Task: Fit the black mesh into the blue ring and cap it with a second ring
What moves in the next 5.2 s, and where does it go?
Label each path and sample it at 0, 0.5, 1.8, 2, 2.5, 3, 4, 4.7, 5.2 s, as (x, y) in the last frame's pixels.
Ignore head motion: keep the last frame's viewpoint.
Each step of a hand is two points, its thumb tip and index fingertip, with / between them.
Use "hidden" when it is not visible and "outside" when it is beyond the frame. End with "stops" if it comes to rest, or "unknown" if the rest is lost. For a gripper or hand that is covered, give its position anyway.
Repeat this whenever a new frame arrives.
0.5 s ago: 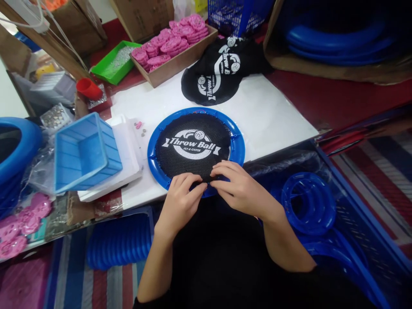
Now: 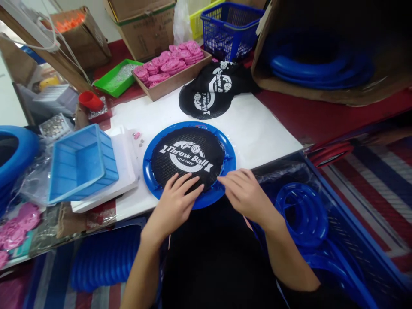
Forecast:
blue plastic base ring with pegs: (189, 165) (185, 164) (186, 165) (185, 165) (185, 165) (186, 166) (187, 166) (189, 165) (190, 155)
left hand: (192, 196)/(205, 186) (193, 185)/(189, 181) (182, 196)/(187, 189) (183, 199)/(188, 195) (185, 205)/(192, 200) (182, 204)/(189, 198) (186, 205)/(192, 201) (193, 205)/(202, 204) (196, 209)/(203, 211)
right hand: (227, 186)/(215, 180) (204, 174)/(203, 178) (220, 181)/(211, 176) (222, 183)/(212, 181) (221, 183)/(214, 184) (224, 189)/(220, 190) (216, 193)/(204, 189) (221, 194)/(211, 196) (220, 196)/(211, 200)

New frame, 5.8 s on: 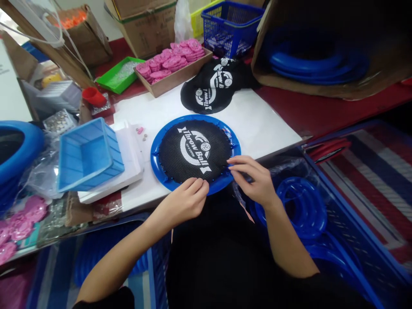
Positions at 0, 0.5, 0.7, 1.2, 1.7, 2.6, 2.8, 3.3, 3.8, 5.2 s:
left hand: (202, 194)/(205, 189) (216, 206)/(213, 188) (214, 210)/(214, 195) (224, 170)/(222, 164) (225, 170)/(228, 164) (224, 174)/(229, 172) (222, 180)/(231, 174) (228, 169)/(227, 163) (226, 171)/(232, 166) (225, 174)/(232, 170)
right hand: (234, 172)/(227, 171) (234, 164)/(226, 162) (236, 164)/(227, 162) (230, 166)/(223, 163) (234, 163)/(224, 163) (237, 167)/(226, 168) (239, 168)/(228, 168) (239, 158)/(229, 154) (238, 154)/(231, 156) (241, 159)/(232, 160)

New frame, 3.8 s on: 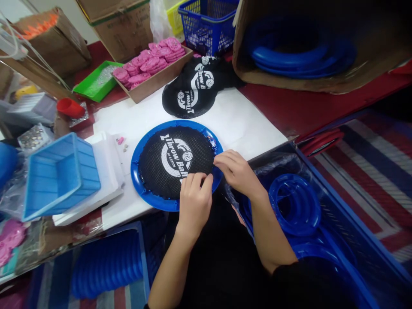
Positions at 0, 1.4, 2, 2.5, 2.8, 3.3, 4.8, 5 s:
left hand: (207, 182)/(213, 176) (205, 186)/(213, 181) (206, 185)/(212, 181) (207, 190)/(211, 184) (202, 203)/(215, 192) (196, 201)/(204, 191) (203, 187)/(207, 186) (204, 185)/(207, 187)
right hand: (218, 164)/(212, 166) (221, 169)/(212, 171) (224, 169)/(214, 172) (229, 166)/(218, 163) (219, 174)/(210, 172) (214, 186)/(203, 186) (225, 186)/(211, 187) (226, 177)/(216, 174)

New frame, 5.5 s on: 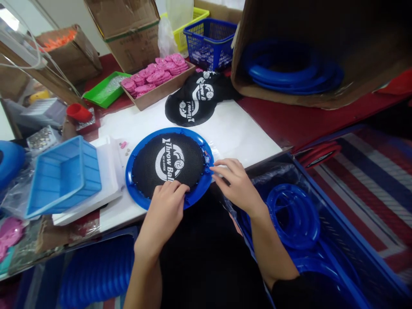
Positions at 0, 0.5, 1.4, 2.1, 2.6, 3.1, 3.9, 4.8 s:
blue plastic base ring with pegs: (170, 169) (165, 169) (166, 170) (167, 169) (166, 168) (165, 169) (192, 189) (192, 189)
black Throw Ball mesh disc: (169, 166) (164, 165) (165, 167) (166, 166) (165, 165) (164, 166) (191, 183) (192, 183)
left hand: (181, 194)/(190, 192) (193, 184)/(192, 181) (194, 182)/(197, 181) (194, 184)/(200, 185) (190, 185)/(192, 182) (193, 189)/(191, 183) (173, 176)/(173, 165) (167, 170)/(167, 165)
right hand: (216, 175)/(209, 170) (201, 173)/(193, 172) (207, 171)/(197, 173) (213, 173)/(197, 177) (209, 170)/(199, 168) (202, 174)/(197, 176) (200, 157)/(188, 156) (223, 79)/(223, 86)

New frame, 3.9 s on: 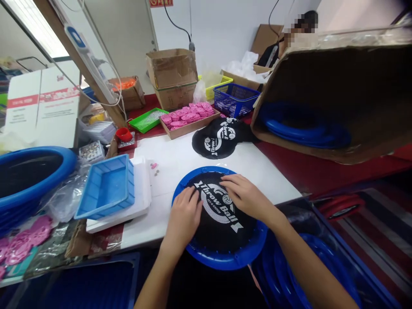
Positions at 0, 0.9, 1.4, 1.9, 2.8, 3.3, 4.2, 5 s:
blue plastic base ring with pegs: (219, 218) (215, 219) (218, 218) (217, 217) (215, 215) (210, 228) (215, 230) (220, 228)
black Throw Ball mesh disc: (218, 212) (216, 212) (217, 212) (216, 209) (212, 197) (206, 213) (211, 212) (217, 212)
smooth blue plastic cap ring: (299, 123) (299, 123) (295, 120) (302, 150) (224, 190) (211, 220) (216, 219) (221, 219)
left hand: (201, 202)/(201, 191) (194, 195)/(193, 190) (188, 216)/(185, 203) unknown
right hand: (228, 188)/(217, 185) (250, 128)/(249, 132) (283, 129)/(282, 123) (302, 193)/(290, 171) (282, 237)/(258, 217) (281, 271)/(249, 253) (280, 265)/(251, 249) (286, 265)/(259, 251)

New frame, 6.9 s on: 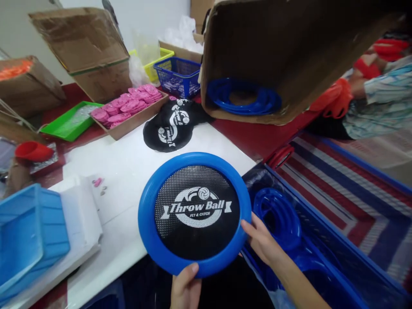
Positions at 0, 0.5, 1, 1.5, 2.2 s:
blue plastic base ring with pegs: (194, 215) (189, 228) (189, 279) (187, 288) (194, 294)
black Throw Ball mesh disc: (197, 212) (193, 229) (189, 256) (186, 272) (188, 274)
smooth blue plastic cap ring: (194, 214) (189, 228) (188, 272) (187, 281) (191, 283)
left hand: (194, 263)/(187, 242) (165, 258)/(159, 257) (157, 297)/(163, 281) outside/(160, 286) outside/(158, 290)
right hand: (241, 217)/(233, 208) (233, 227)/(224, 218) (235, 266)/(213, 238) outside/(203, 286) outside/(204, 286)

